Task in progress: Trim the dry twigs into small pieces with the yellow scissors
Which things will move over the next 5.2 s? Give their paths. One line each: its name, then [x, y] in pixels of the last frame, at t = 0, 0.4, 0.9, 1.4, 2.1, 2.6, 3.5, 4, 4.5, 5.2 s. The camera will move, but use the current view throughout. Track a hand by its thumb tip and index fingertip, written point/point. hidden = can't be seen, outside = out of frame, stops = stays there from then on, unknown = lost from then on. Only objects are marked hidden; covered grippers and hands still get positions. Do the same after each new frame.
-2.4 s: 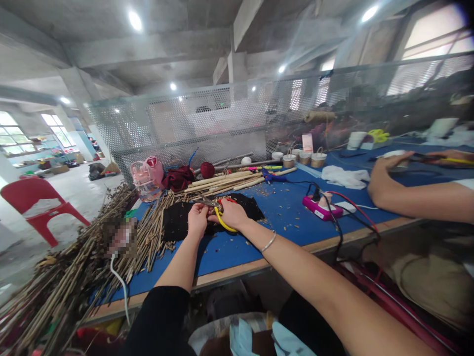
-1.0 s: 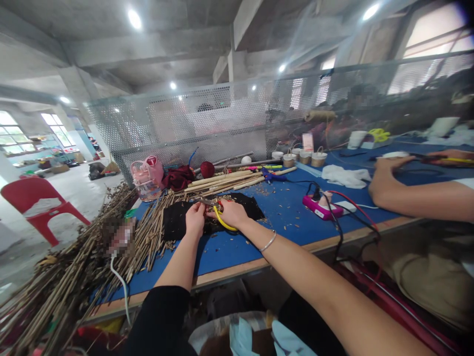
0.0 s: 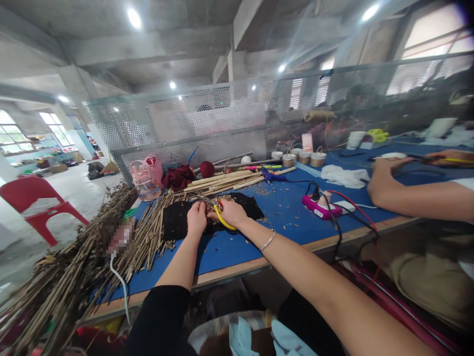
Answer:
left hand: [205, 203]/[208, 206] [202, 202]/[205, 206] [205, 200]/[206, 206] [205, 201]/[206, 204] [204, 199]/[206, 205] [203, 201]/[203, 204] [205, 204]/[207, 203] [204, 205]/[207, 206] [203, 204]/[206, 207] [195, 209]/[194, 209]
right hand: [209, 217]/[220, 206] [209, 215]/[220, 208] [209, 216]/[219, 207] [209, 217]/[219, 206] [209, 217]/[220, 209] [209, 214]/[221, 208] [209, 215]/[220, 207] [209, 218]/[220, 206] [210, 216]/[220, 209] [218, 208]/[226, 204]

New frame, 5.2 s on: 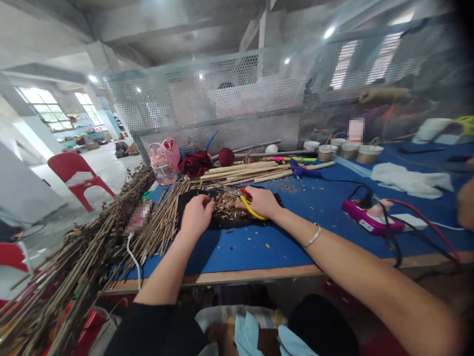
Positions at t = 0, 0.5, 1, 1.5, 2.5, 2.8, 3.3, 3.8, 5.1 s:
yellow-handled scissors: [242, 199] [249, 199] [247, 201] [246, 203] [245, 205] [244, 206] [244, 207] [245, 205] [255, 189]
black cloth: [230, 208] [230, 208] [230, 208] [230, 208] [230, 208] [238, 206] [245, 206] stops
left hand: [212, 201]/[210, 201] [184, 216]/[175, 220] [183, 209]/[180, 213] [186, 231]/[179, 228] [184, 214]/[180, 222] [202, 208]/[200, 210] [186, 228]/[187, 219] unknown
right hand: [237, 202]/[247, 198] [239, 205]/[247, 205] [239, 208]/[247, 208] [237, 212]/[247, 211] [236, 216]/[249, 211] [236, 217]/[249, 212] [236, 218]/[246, 214] [237, 213]/[246, 210] [246, 194]/[254, 200]

